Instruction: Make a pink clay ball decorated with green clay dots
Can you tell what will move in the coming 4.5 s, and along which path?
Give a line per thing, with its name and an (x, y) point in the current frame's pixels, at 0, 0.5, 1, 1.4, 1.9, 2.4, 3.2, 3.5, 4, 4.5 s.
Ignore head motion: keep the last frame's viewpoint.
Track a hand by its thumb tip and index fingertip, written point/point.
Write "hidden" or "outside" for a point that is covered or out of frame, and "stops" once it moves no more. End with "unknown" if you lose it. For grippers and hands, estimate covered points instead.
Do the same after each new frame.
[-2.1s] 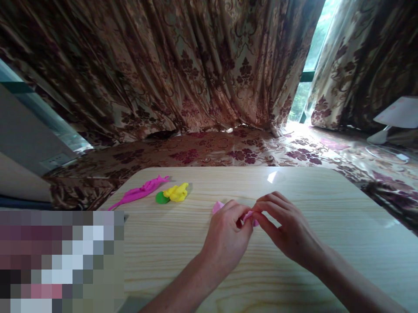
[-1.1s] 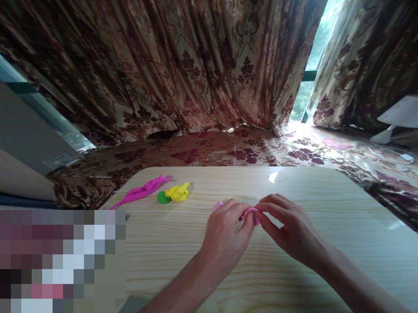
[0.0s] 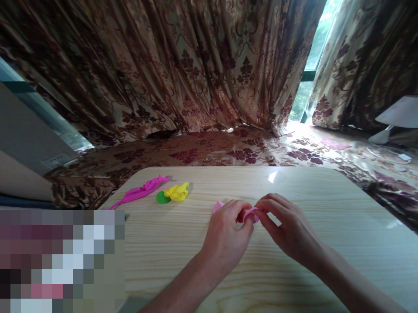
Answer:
left hand: (251, 214)/(256, 219) (251, 212)/(255, 222) (250, 211)/(254, 215) (252, 211)/(254, 220) (251, 213)/(253, 218) (251, 212)/(254, 214) (253, 212)/(254, 216) (252, 216)/(254, 227) (250, 212)/(254, 225) (254, 214)/(260, 214)

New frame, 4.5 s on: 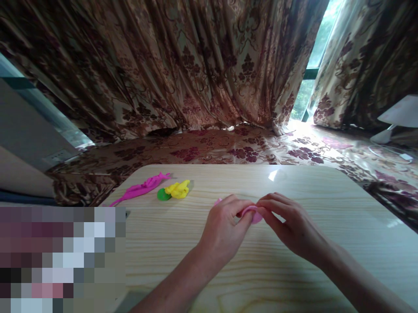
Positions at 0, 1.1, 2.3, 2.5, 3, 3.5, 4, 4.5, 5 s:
flat pink clay disc: (253, 213) (254, 213) (253, 211) (253, 213) (249, 209) (252, 209) (254, 205) (216, 189) (220, 203)
left hand: (254, 212)/(260, 212) (252, 211)/(257, 214) (250, 211)/(255, 213) (251, 213)/(256, 218) (252, 210)/(254, 215) (253, 213)/(258, 216) (246, 205)/(247, 203) (211, 192)/(211, 192) (212, 203)/(214, 202)
right hand: (260, 213)/(256, 217) (260, 213)/(258, 216) (260, 213)/(259, 219) (260, 215)/(258, 219) (260, 214)/(260, 217) (261, 211)/(259, 212) (265, 208)/(263, 206) (259, 210)/(253, 203) (259, 211)/(254, 212)

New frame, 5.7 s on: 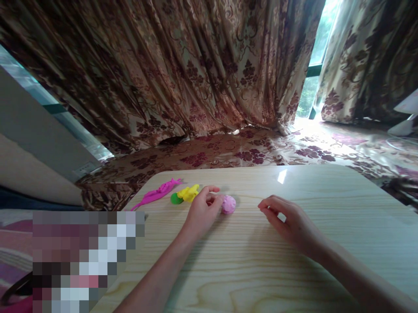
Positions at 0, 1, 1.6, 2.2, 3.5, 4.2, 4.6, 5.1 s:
flat pink clay disc: (228, 204) (248, 209) (249, 202) (252, 205) (258, 211) (256, 209) (264, 203) (258, 210)
left hand: (224, 196)/(222, 191) (245, 200)/(243, 198) (241, 201)/(241, 197) (243, 197)/(244, 194) (254, 210)/(256, 213) (252, 209)/(259, 209) (257, 208)/(254, 202) (256, 213)/(258, 222)
right hand: (267, 211)/(260, 212) (256, 219)/(252, 208) (252, 214)/(252, 213) (263, 204)/(254, 205) (261, 210)/(259, 221) (265, 208)/(258, 207) (264, 205)/(259, 206) (260, 211)/(260, 218)

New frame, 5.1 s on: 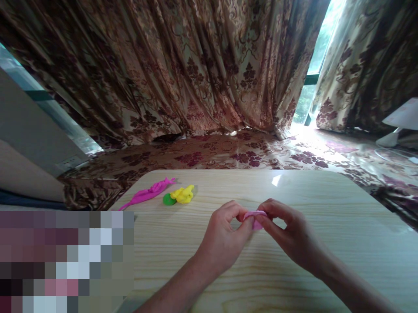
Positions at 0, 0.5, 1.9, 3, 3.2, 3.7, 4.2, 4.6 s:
flat pink clay disc: (256, 216) (235, 236) (233, 249) stops
green clay ball: (169, 200) (165, 201) (124, 252) (232, 212) (208, 197) (210, 200) (215, 209) (227, 206)
left hand: (254, 219)/(256, 228) (164, 202)/(169, 185) (136, 258)/(149, 226) (233, 217)/(236, 205) (212, 204)/(214, 194) (211, 206)/(217, 194) (217, 217)/(219, 201) (229, 214)/(230, 193)
right hand: (258, 217)/(258, 224) (242, 242)/(234, 246) (176, 206)/(166, 205) (252, 201)/(250, 206) (259, 200)/(255, 204) (255, 217)/(254, 218) (253, 216)/(251, 219) (254, 215)/(251, 216)

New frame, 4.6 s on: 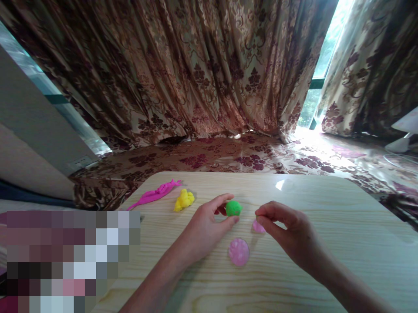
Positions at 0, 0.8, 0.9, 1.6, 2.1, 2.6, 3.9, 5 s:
green clay ball: (233, 209) (251, 224) (251, 223) (249, 217) (248, 218) (249, 221) (104, 247) (204, 254)
tiny yellow clay scrap: hidden (255, 236) (257, 233) (253, 220) (256, 217) (259, 222) hidden hidden
left hand: (235, 217)/(236, 196) (254, 222)/(261, 228) (254, 221)/(260, 229) (247, 209)/(253, 220) (244, 207)/(255, 223) (248, 211)/(251, 227) (90, 249)/(107, 252) (201, 248)/(216, 250)
right hand: (260, 219)/(257, 220) (260, 220)/(254, 224) (260, 217)/(255, 221) (255, 227)/(249, 224) (262, 216)/(254, 222) (263, 225)/(260, 232) (181, 196)/(183, 196) (216, 257)/(201, 265)

